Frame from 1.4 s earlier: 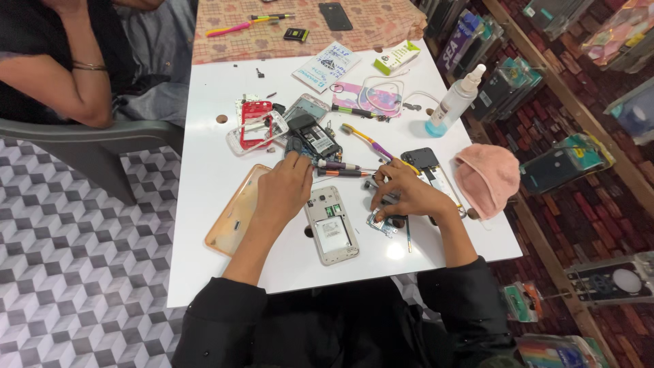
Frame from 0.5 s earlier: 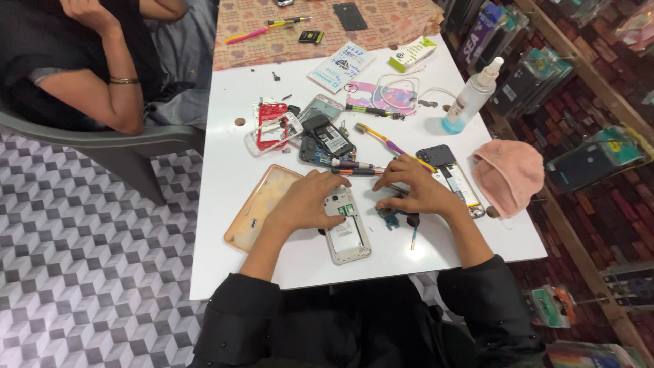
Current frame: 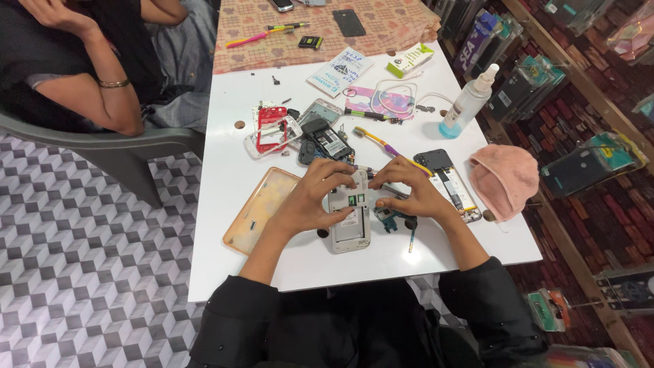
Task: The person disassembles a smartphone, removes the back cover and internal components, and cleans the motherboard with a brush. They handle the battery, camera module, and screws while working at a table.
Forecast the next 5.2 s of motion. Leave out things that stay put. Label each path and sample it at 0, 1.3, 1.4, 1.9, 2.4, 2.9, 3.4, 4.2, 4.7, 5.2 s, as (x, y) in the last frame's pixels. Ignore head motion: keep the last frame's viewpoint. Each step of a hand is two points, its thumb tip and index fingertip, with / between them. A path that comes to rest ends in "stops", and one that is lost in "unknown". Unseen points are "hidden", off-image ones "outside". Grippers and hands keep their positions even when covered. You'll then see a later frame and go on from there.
silver-white phone housing frame: (348, 211) (357, 192) (356, 189) (359, 187) (358, 185) (357, 181) (438, 157) (419, 153) stops
black phone chassis with white label: (349, 220) (356, 208) (355, 206) (357, 203) (356, 206) (356, 204) (350, 198) (348, 224) stops
blue-green motherboard: (386, 217) (386, 217) (386, 217) (386, 217) (386, 217) (386, 217) (386, 217) (390, 212) (388, 196) (353, 193)
silver metal screwdriver: hidden hidden hidden hidden hidden hidden (402, 196) (402, 196) (408, 219) (402, 227)
left hand: (350, 211)/(351, 188) (355, 198)/(347, 170) (354, 197)/(344, 169) (355, 195)/(345, 172) (348, 188)/(345, 164) (352, 188)/(341, 161) (344, 190)/(335, 170) (344, 213)/(324, 214) (346, 177)/(332, 187) (344, 182)/(342, 176)
right hand: (377, 209)/(371, 189) (364, 198)/(375, 156) (362, 196)/(377, 152) (366, 192)/(382, 147) (367, 189)/(377, 161) (373, 183)/(379, 151) (441, 143)/(457, 117) (391, 240)/(382, 209) (387, 203)/(376, 183) (368, 208)/(363, 207)

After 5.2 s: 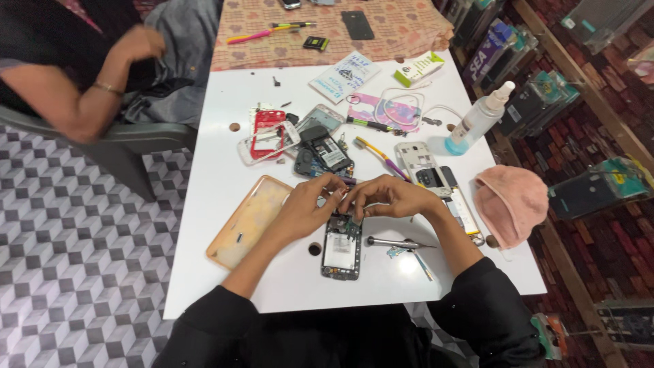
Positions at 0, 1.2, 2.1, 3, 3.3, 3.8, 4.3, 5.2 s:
silver-white phone housing frame: (422, 168) (422, 168) (417, 162) (400, 162) (371, 178) (343, 213) (343, 213) (345, 198)
black phone chassis with white label: (342, 246) (342, 246) (342, 246) (342, 246) (342, 246) (336, 204) (339, 205) (348, 192)
blue-green motherboard: (348, 213) (345, 219) (343, 218) (342, 219) (346, 223) (329, 173) (332, 169) (323, 150)
left hand: (341, 192)/(340, 186) (338, 212)/(338, 200) (336, 239)/(335, 205) (338, 239)/(337, 202) (336, 240)/(345, 206) (332, 184)/(326, 159) (331, 173)/(329, 159) (338, 171)/(329, 178)
right hand: (365, 220)/(360, 220) (355, 213)/(348, 202) (403, 164)/(419, 148) (423, 146)/(402, 136) (390, 163)/(374, 148) (362, 199)/(349, 162) (351, 202)/(345, 170) (356, 199)/(354, 149)

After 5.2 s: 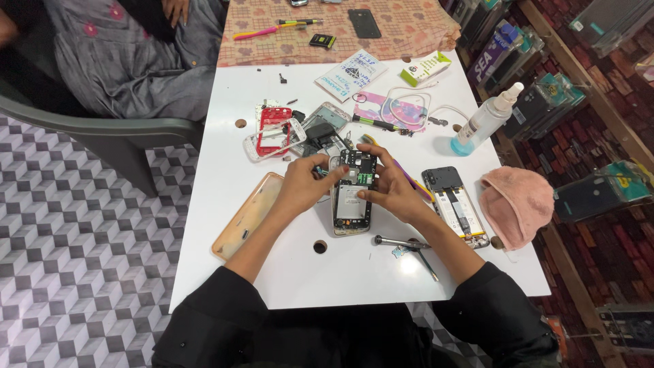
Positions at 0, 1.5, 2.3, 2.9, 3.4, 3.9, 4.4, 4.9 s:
silver-white phone housing frame: (349, 196) (358, 198) (360, 186) (360, 187) (342, 181) (343, 156) (334, 153) (330, 157)
black phone chassis with white label: (355, 190) (358, 200) (360, 189) (358, 193) (343, 182) (343, 157) (334, 154) (330, 157)
blue-green motherboard: (329, 148) (337, 149) (344, 163) (344, 164) hidden hidden hidden hidden
left hand: (342, 170)/(333, 176) (349, 184)/(350, 173) (346, 188)/(355, 170) (359, 191)/(357, 172) (321, 150)/(320, 149) (348, 184)/(344, 163) (340, 169)/(335, 155) (339, 179)/(336, 162)
right hand: (360, 197)/(358, 147) (370, 173)/(362, 162) (371, 189)/(370, 172) (374, 184)/(369, 173) (347, 226)/(357, 158) (353, 199)/(377, 135) (357, 182)/(352, 148) (356, 172)/(348, 153)

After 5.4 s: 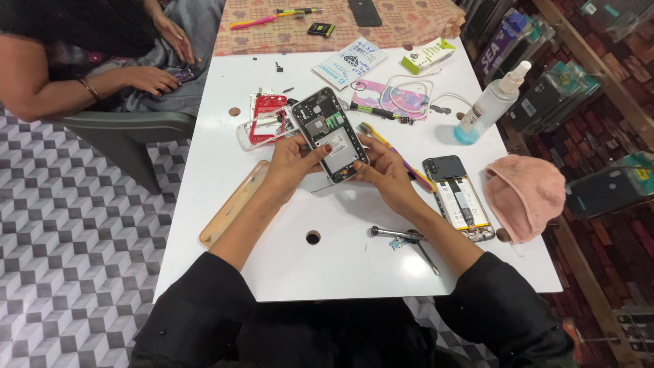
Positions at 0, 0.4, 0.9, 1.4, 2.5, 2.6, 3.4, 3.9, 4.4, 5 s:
silver-white phone housing frame: (330, 136) (333, 145) (334, 155) (354, 160) (347, 167) (348, 170) (348, 173) (350, 173) (349, 174) (357, 189)
black phone chassis with white label: (330, 137) (333, 145) (335, 157) (353, 165) (347, 172) (348, 175) (348, 179) (348, 180) (348, 178) (356, 192)
blue-green motherboard: hidden hidden hidden (341, 137) (339, 143) (341, 147) (344, 152) (333, 135) (336, 132) (347, 141)
left hand: (330, 146)/(331, 143) (324, 127)/(325, 124) (326, 133)/(325, 128) (352, 165)/(356, 146) (350, 169)/(352, 152) (352, 171)/(356, 155) (352, 173)/(356, 159) (346, 161)/(346, 146) (328, 142)/(350, 147) (341, 155)/(357, 163)
right hand: (355, 163)/(352, 138) (347, 167)/(350, 147) (343, 176)/(352, 162) (371, 157)/(366, 144) (361, 172)/(364, 153) (361, 170)/(365, 155) (361, 169)/(365, 161) (352, 174)/(360, 157) (349, 171)/(355, 146) (402, 153)/(375, 121)

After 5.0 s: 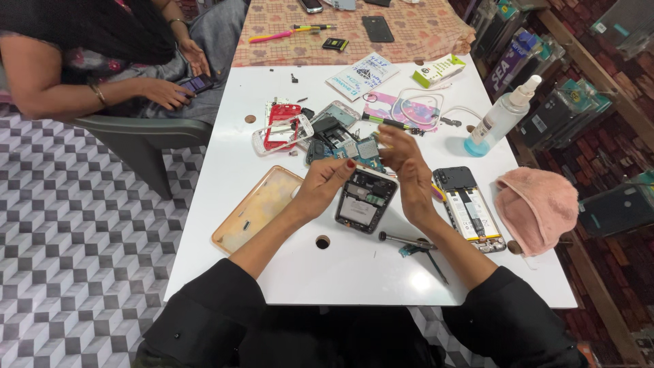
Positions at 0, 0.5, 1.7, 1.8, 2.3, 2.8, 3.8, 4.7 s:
silver-white phone housing frame: (366, 198) (367, 201) (342, 199) (342, 196) (349, 183) (350, 183) (349, 182) (348, 176)
black phone chassis with white label: (365, 201) (367, 203) (342, 199) (342, 196) (349, 184) stops
blue-green motherboard: (358, 150) (359, 151) hidden hidden (381, 187) stops
left hand: (351, 164)/(366, 173) (354, 165)/(373, 174) (345, 150)/(362, 158) (339, 149)/(358, 155) (328, 142)/(353, 147) (325, 143)/(351, 146) (327, 146)/(352, 150) (323, 141)/(347, 143)
right hand: (412, 162)/(386, 132) (382, 162)/(378, 146) (391, 168)/(379, 165) (391, 163)/(379, 157) (364, 174)/(366, 143) (357, 187)/(364, 145) (353, 191)/(360, 147) (368, 175)/(366, 150)

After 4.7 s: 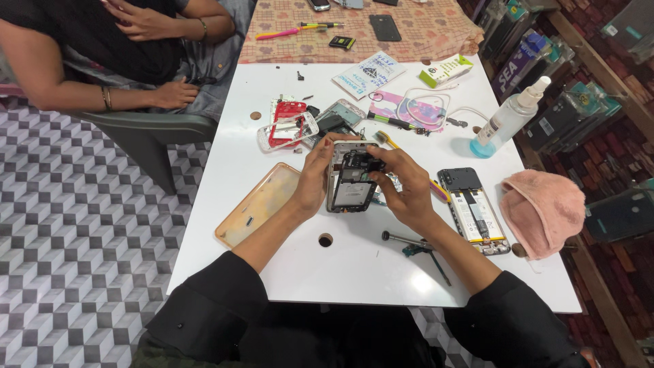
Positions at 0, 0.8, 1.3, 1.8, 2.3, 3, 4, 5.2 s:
silver-white phone housing frame: (352, 175) (352, 176) (354, 177) (346, 198) (361, 184) (368, 183) (361, 180) (346, 152)
black phone chassis with white label: (354, 183) (353, 182) (354, 182) (346, 203) (361, 186) (366, 188) (360, 184) (346, 153)
left hand: (328, 139)/(352, 142) (330, 139)/(353, 144) (331, 140)/(356, 145) (335, 142)/(352, 144) (355, 156)/(371, 156) (366, 174)/(376, 167) (357, 159)/(361, 155) (355, 165)/(350, 146)
right hand: (372, 174)/(371, 149) (370, 177)/(370, 150) (367, 177)/(368, 152) (356, 188)/(353, 160) (373, 178)/(391, 142) (382, 173)/(381, 157) (381, 166)/(374, 148) (365, 179)/(355, 165)

